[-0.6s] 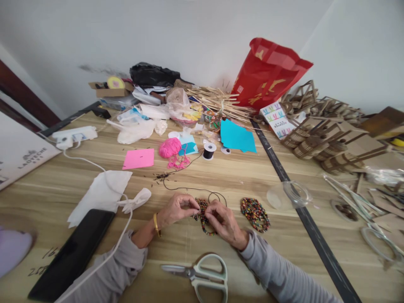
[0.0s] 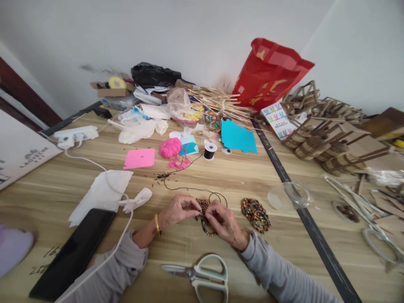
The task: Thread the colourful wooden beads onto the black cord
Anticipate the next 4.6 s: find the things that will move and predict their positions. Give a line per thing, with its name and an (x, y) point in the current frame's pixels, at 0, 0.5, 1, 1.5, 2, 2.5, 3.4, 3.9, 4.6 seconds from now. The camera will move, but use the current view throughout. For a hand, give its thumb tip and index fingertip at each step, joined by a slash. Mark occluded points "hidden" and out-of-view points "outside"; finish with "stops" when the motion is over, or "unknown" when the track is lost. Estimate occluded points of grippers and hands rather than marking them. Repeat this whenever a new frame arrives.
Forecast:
right hand: (207, 215)/(207, 218) (206, 216)/(204, 216) (207, 215)/(205, 218) (207, 215)/(205, 219) (206, 215)/(205, 219) (207, 216)/(205, 219) (206, 215)/(204, 218) (205, 217)/(204, 216) (202, 221)/(205, 220)

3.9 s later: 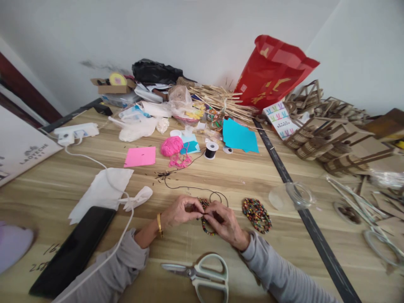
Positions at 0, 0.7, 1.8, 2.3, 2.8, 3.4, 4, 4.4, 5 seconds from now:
left hand: (203, 217)/(202, 216) (204, 219)/(201, 216) (206, 217)/(202, 217) (204, 213)/(201, 215) (191, 214)/(192, 216) (193, 214)/(195, 216) (194, 212)/(195, 215) (197, 210)/(197, 210) (200, 212)/(200, 211)

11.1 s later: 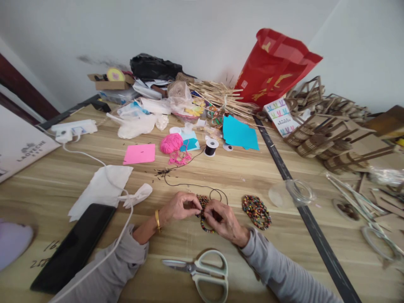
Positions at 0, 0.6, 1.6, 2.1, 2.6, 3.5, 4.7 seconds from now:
cord strung with colourful beads: (206, 226) (207, 227) (207, 226) (206, 226) (206, 227) (210, 226) (221, 235)
right hand: (205, 214)/(206, 218) (205, 215)/(205, 218) (204, 215)/(203, 218) (205, 216)/(204, 217) (204, 217)/(204, 215) (204, 212)/(203, 210) (220, 235)/(219, 233)

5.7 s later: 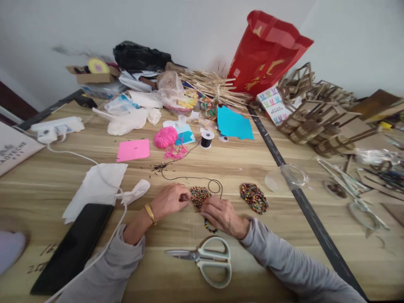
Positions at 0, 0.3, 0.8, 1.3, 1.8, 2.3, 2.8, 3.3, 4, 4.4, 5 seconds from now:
left hand: (186, 202)/(189, 203) (187, 202)/(189, 205) (198, 204)/(197, 203) (202, 207)/(198, 204) (202, 209)/(198, 206) stops
right hand: (203, 213)/(201, 213) (202, 214)/(201, 214) (207, 208)/(205, 208) (210, 208)/(208, 211) (209, 210)/(208, 212) stops

